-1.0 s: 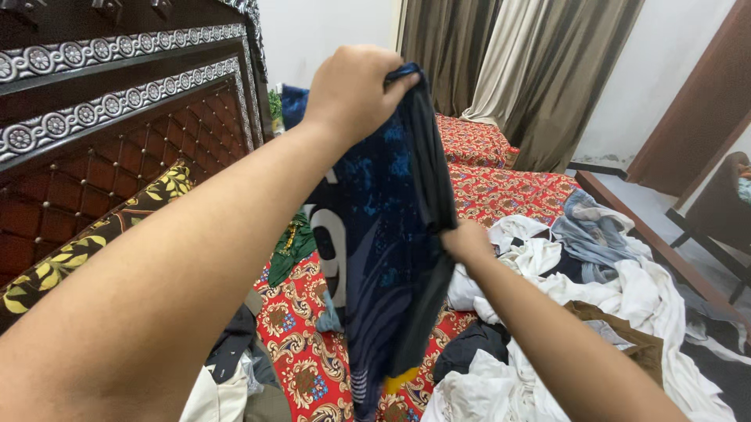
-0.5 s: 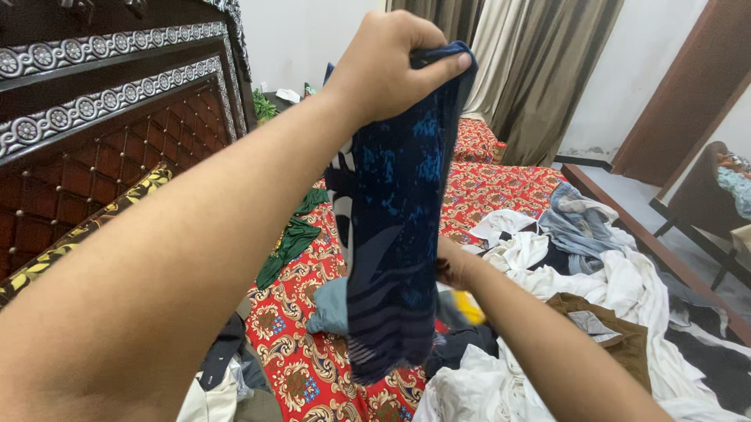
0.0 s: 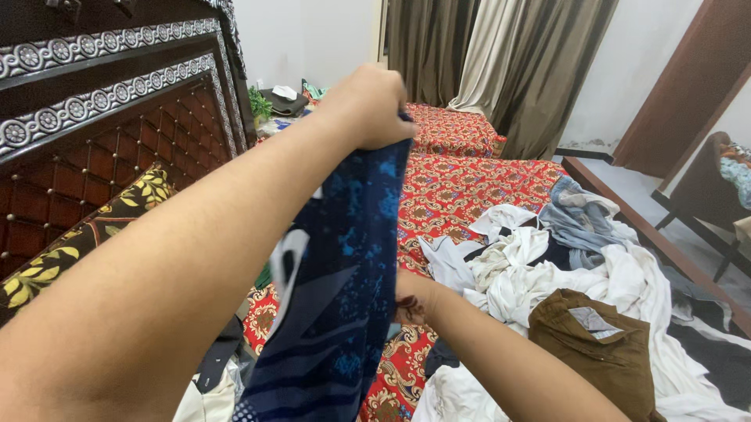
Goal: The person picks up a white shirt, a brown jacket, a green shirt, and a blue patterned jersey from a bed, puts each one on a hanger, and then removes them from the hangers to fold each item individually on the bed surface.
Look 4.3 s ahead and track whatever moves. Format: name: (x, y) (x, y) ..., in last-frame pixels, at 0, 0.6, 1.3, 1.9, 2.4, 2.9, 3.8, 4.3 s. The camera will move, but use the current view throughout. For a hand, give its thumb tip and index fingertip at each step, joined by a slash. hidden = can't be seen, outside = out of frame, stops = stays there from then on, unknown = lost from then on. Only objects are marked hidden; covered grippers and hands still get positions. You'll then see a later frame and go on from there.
blue patterned jersey: (340, 281) (352, 326) (348, 265) (383, 236) (453, 229) (398, 256) (353, 274) (352, 291)
left hand: (416, 130)/(400, 110) (380, 259)/(366, 248) (379, 185)/(348, 177) (426, 148)/(401, 165) (471, 148)/(477, 182) (370, 207)/(378, 236) (336, 270)/(321, 254) (357, 305)/(351, 292)
right hand: (365, 283)/(355, 284) (382, 250)/(358, 279) (433, 253)/(425, 261) (393, 242)/(349, 249) (435, 240)/(405, 236) (417, 248)/(394, 256) (375, 276)/(384, 251) (357, 313)/(358, 299)

